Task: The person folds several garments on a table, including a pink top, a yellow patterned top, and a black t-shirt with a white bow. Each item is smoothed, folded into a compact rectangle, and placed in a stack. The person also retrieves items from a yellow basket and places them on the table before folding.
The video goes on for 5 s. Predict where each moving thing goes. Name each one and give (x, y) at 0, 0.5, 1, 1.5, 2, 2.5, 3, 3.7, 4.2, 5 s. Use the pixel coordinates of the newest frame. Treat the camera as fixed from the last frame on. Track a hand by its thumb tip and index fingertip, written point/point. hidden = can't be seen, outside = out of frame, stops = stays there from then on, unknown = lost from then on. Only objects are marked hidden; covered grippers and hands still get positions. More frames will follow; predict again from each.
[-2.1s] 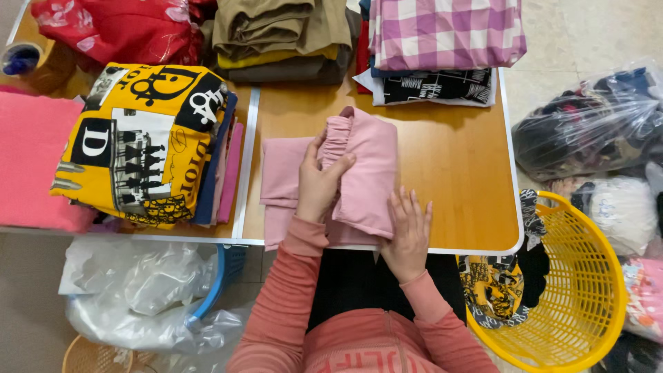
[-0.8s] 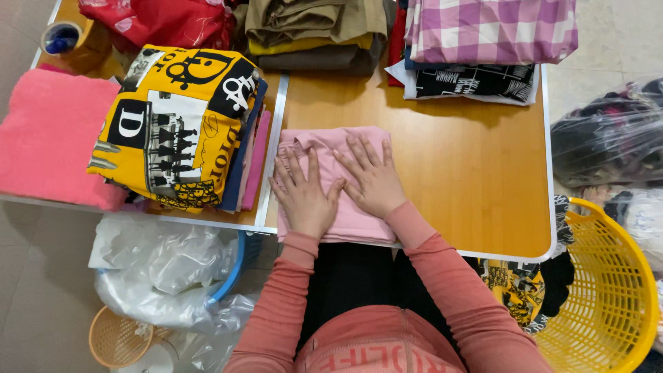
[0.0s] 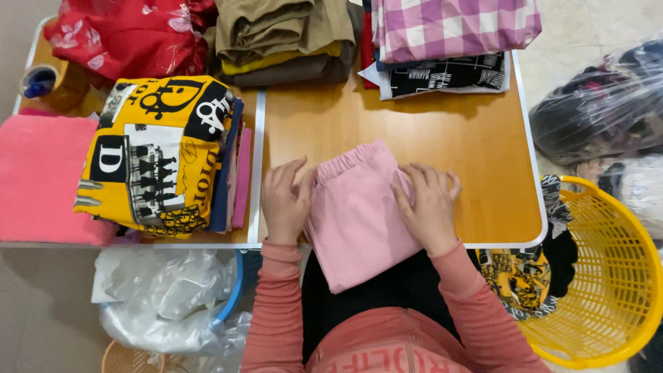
light pink pants with elastic waistband: (359, 214) (372, 220) (372, 220) (371, 220) (371, 219) (370, 219) (370, 215) (363, 210) (363, 202) (375, 201)
left hand: (312, 173)/(303, 161) (341, 183)/(331, 182) (350, 190)/(336, 175) (349, 185)/(344, 187) (357, 199)/(341, 185) (358, 190)/(365, 189) (338, 168)/(326, 171) (382, 206)/(365, 176) (379, 217)/(362, 181) (378, 210)/(356, 173)
right hand: (393, 187)/(401, 167) (373, 162)/(375, 158) (373, 158)/(375, 155) (376, 162)/(377, 160) (372, 159)/(372, 159) (369, 173)/(372, 185) (363, 156)/(368, 151) (367, 151)/(370, 138) (362, 189)/(358, 157) (440, 203)/(449, 207)

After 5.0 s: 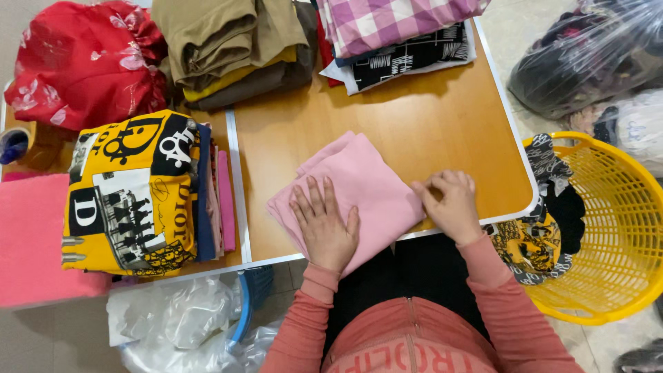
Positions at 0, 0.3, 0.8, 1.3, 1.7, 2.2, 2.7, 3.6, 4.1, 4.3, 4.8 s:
light pink pants with elastic waistband: (350, 200) (353, 200) (339, 204) (340, 210) (344, 206) (289, 174) (112, 172) (119, 190) (121, 181) stops
right hand: (415, 188)/(426, 190) (413, 201)/(424, 199) (377, 225)/(376, 199) (371, 192)/(385, 188) (368, 187)/(378, 185) (296, 135)/(301, 132) (10, 120)/(20, 99) (63, 262)/(10, 206) (215, 216)/(201, 184) (309, 193)/(310, 166) (367, 195)/(387, 159)

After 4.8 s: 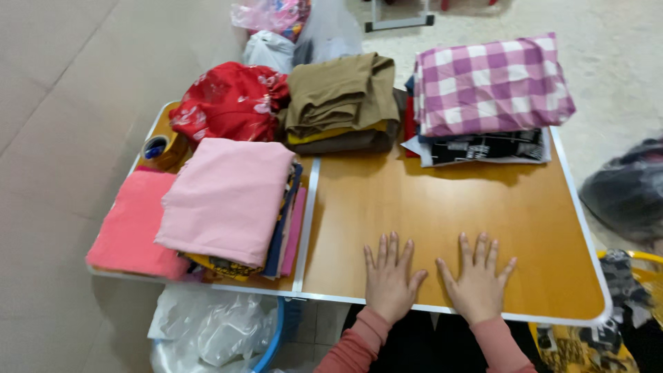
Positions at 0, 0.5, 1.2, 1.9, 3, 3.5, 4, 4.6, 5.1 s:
yellow and black patterned top: (580, 350) (580, 350) (580, 350) (580, 350) outside outside outside (538, 238) (528, 243)
yellow plastic laundry basket: (616, 321) (616, 321) (616, 321) outside outside outside stops
left hand: (424, 271)/(407, 239) (438, 272)/(422, 239) (572, 367)/(604, 360) outside/(594, 364) outside outside (619, 354)/(648, 354) (481, 283)/(491, 262) (469, 281)/(467, 277)
right hand: (439, 262)/(465, 233) (456, 262)/(479, 237) (605, 331)/(622, 317) outside outside outside outside (483, 305)/(483, 296) (502, 298)/(514, 279)

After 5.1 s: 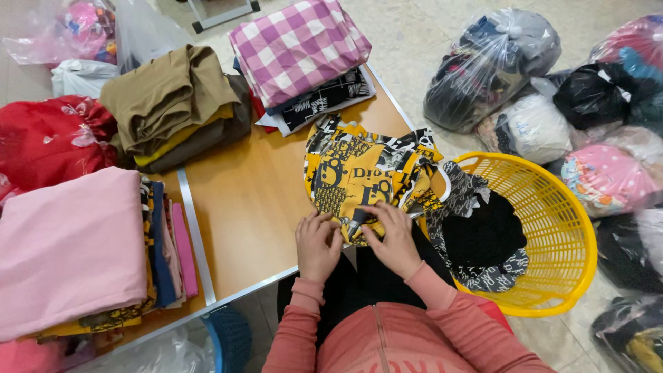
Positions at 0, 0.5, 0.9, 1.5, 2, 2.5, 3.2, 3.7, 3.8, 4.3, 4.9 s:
yellow and black patterned top: (368, 178) (364, 187) (355, 199) (355, 206) (351, 205) (342, 206) (348, 210) (343, 218) (345, 220) (358, 223) (365, 226)
left hand: (338, 230)/(336, 227) (335, 228)/(333, 224) (329, 227)/(321, 214) (326, 229)/(332, 217) (317, 216)/(313, 205) (351, 233)/(331, 211) (356, 245)/(342, 224) (332, 230)/(335, 227) (325, 227)/(329, 224) (305, 231)/(312, 228) (327, 229)/(317, 217)
right hand: (364, 231)/(367, 211) (372, 219)/(374, 214) (348, 257)/(349, 246) (392, 219)/(398, 215) (355, 265)/(350, 252) (383, 214)/(370, 202) (381, 221)/(379, 220) (382, 215)/(379, 213) (381, 220)/(379, 215) (402, 221)/(398, 211) (411, 199)/(396, 200)

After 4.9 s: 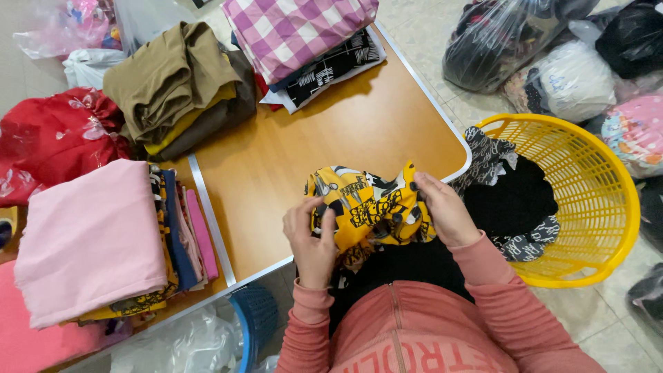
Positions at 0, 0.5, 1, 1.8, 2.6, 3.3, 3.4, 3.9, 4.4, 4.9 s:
yellow and black patterned top: (368, 210) (363, 220) (349, 225) (394, 228) (355, 224) (354, 173) (351, 188) (359, 188) (356, 196) (357, 194)
left hand: (331, 212)/(321, 200) (352, 217)/(347, 217) (323, 210)/(336, 217) (370, 234)/(361, 225) (330, 217)/(339, 205) (276, 213)/(278, 206) (267, 214)/(265, 206) (335, 216)/(321, 200) (326, 208)/(325, 204) (297, 200)/(296, 192)
right hand: (419, 177)/(403, 178) (405, 188)/(396, 181) (377, 220)/(376, 209) (417, 186)/(398, 184) (377, 234)/(376, 203) (436, 158)/(436, 130) (437, 160)/(428, 142) (437, 164)/(420, 151) (415, 176)/(428, 153) (366, 213)/(372, 172)

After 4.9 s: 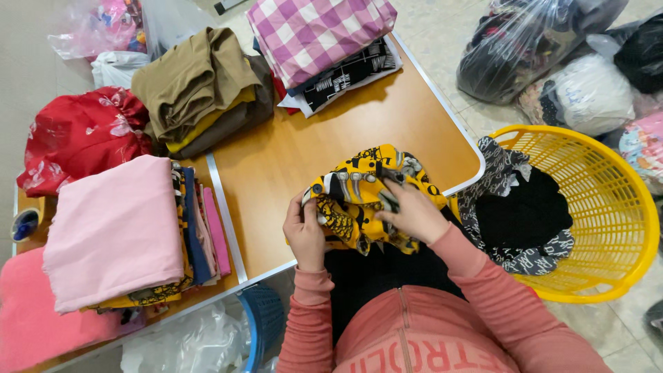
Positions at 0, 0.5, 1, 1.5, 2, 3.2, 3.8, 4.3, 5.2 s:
yellow and black patterned top: (371, 197) (375, 180) (386, 176) (379, 178) (380, 179) (373, 185) (372, 186) (370, 189) (370, 195)
left hand: (311, 199)/(311, 191) (311, 204)/(310, 196) (323, 206)/(319, 195) (316, 210)/(294, 193) (348, 221)/(351, 227) (264, 214)/(258, 202) (374, 216)/(369, 216) (329, 221)/(328, 217) (329, 214)/(321, 205)
right hand: (378, 216)/(387, 176) (395, 188)/(392, 167) (358, 244)/(364, 224) (385, 219)/(381, 205) (362, 250)/(353, 235) (440, 170)/(442, 161) (425, 183)/(425, 177) (419, 189)/(421, 171) (413, 192)/(420, 172)

